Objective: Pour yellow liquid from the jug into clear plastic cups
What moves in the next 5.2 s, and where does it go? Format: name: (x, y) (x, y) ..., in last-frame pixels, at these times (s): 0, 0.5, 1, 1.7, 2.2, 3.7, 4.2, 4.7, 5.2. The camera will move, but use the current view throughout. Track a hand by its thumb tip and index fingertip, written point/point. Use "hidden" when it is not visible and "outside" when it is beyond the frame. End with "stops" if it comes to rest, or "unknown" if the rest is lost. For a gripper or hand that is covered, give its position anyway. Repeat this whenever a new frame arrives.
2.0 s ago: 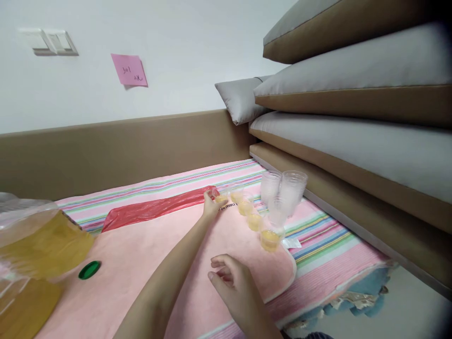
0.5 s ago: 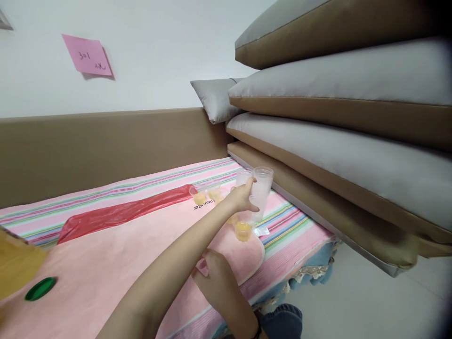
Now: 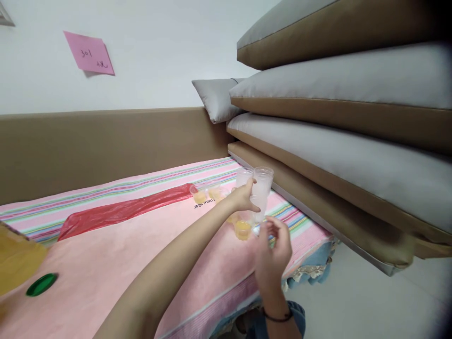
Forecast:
clear plastic cup: (262, 182) (263, 182) (248, 181) (171, 273) (174, 279) stops
left hand: (259, 214)/(257, 184) (264, 214)/(261, 182) (261, 195)/(247, 164) (156, 307)/(162, 248) (84, 313)/(90, 283) outside unknown
right hand: (265, 227)/(264, 219) (266, 222)/(266, 211) (265, 222)/(271, 215) (255, 239)/(256, 224) (228, 255)/(228, 242) outside unknown

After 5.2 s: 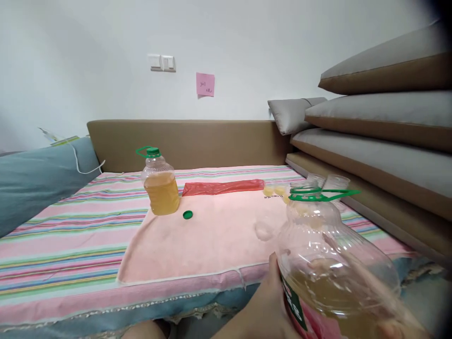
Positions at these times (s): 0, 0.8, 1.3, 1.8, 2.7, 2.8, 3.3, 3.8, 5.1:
large clear jug with pink label: (332, 278) (326, 279) (322, 275) (322, 279) (330, 285) stops
left hand: outside/(301, 250) outside/(306, 257) outside/(316, 259) outside/(314, 258) outside/(327, 277) outside/(325, 276) outside/(333, 291) outside/(330, 283) outside/(334, 285)

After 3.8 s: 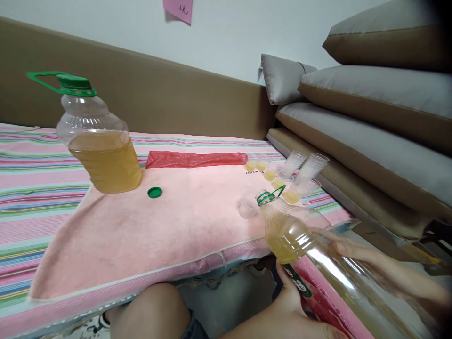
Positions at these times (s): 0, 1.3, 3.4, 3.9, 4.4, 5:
large clear jug with pink label: (328, 273) (329, 274) (325, 269) (318, 261) (281, 253) (106, 204)
left hand: outside/(314, 261) outside/(320, 264) outside/(331, 263) outside/(279, 230) outside/(212, 228) (47, 310)/(78, 274)
right hand: (327, 243)/(300, 231) (326, 242)/(299, 231) (326, 237)/(301, 235) (339, 242)/(304, 221) (314, 258)/(259, 204) (81, 235)/(126, 171)

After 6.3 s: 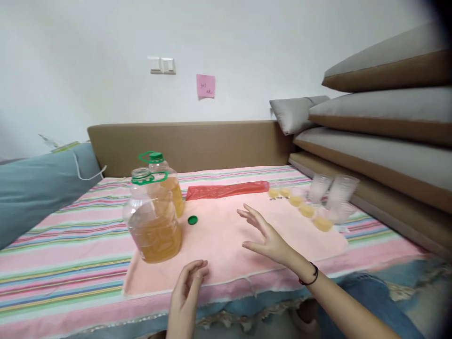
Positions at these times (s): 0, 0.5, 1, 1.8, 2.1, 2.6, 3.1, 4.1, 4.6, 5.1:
clear plastic cup: (274, 190) (274, 190) (274, 190) (274, 190) (275, 186) (274, 185) (276, 196) (285, 207) (287, 209) (288, 210)
clear plastic cup: (274, 235) (274, 235) (277, 227) (302, 224) (301, 223) (300, 223) stops
left hand: (201, 267)/(204, 264) (266, 239)/(260, 236) (278, 231)/(267, 224) (274, 185)/(270, 184) (278, 183)/(272, 179) (281, 187)/(268, 177) (286, 197)/(273, 186) (289, 214)/(292, 196) (288, 216)/(296, 198) (288, 215)/(297, 198)
right hand: (243, 245)/(245, 205) (294, 230)/(291, 215) (281, 236)/(280, 223) (306, 227)/(305, 218) (301, 229)/(301, 216) (300, 229)/(299, 215) (307, 235)/(307, 220) (304, 236)/(307, 223) stops

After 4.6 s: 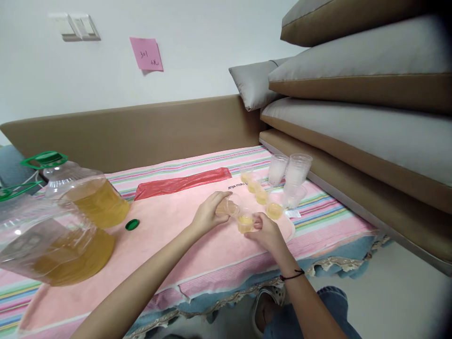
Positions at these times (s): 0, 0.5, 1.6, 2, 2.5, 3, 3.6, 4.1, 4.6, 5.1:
clear plastic cup: (227, 207) (228, 208) (228, 207) (228, 207) (228, 208) (221, 201) (231, 182) (231, 178) stops
left hand: (225, 216)/(233, 195) (225, 215)/(234, 194) (225, 216)/(235, 196) (225, 216)/(235, 196) (225, 216)/(235, 196) (227, 210)/(223, 191) (233, 176)/(228, 172) (230, 172)/(228, 170) (229, 179)/(223, 174) (244, 234)/(231, 205)

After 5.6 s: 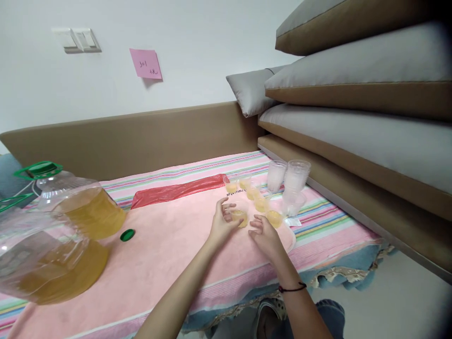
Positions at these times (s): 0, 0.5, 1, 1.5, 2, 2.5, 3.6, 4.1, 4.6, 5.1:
clear plastic cup: (239, 217) (238, 192) stops
short stack of clear plastic cups: (293, 202) (293, 202) (293, 202) (293, 202) (293, 202) (293, 202) (293, 202) (296, 201) (310, 191) (274, 216)
left hand: (243, 220)/(229, 200) (241, 197)/(229, 184) (241, 198)/(229, 185) (233, 190)/(230, 186) (227, 185)/(225, 184) unknown
right hand: (251, 231)/(251, 217) (243, 230)/(245, 215) (240, 232)/(244, 216) (239, 234)/(244, 218) (239, 233)/(245, 218) (240, 230)/(247, 216) (290, 197)/(305, 188) (289, 197)/(311, 187) (318, 192)/(343, 182) (298, 208)/(297, 185)

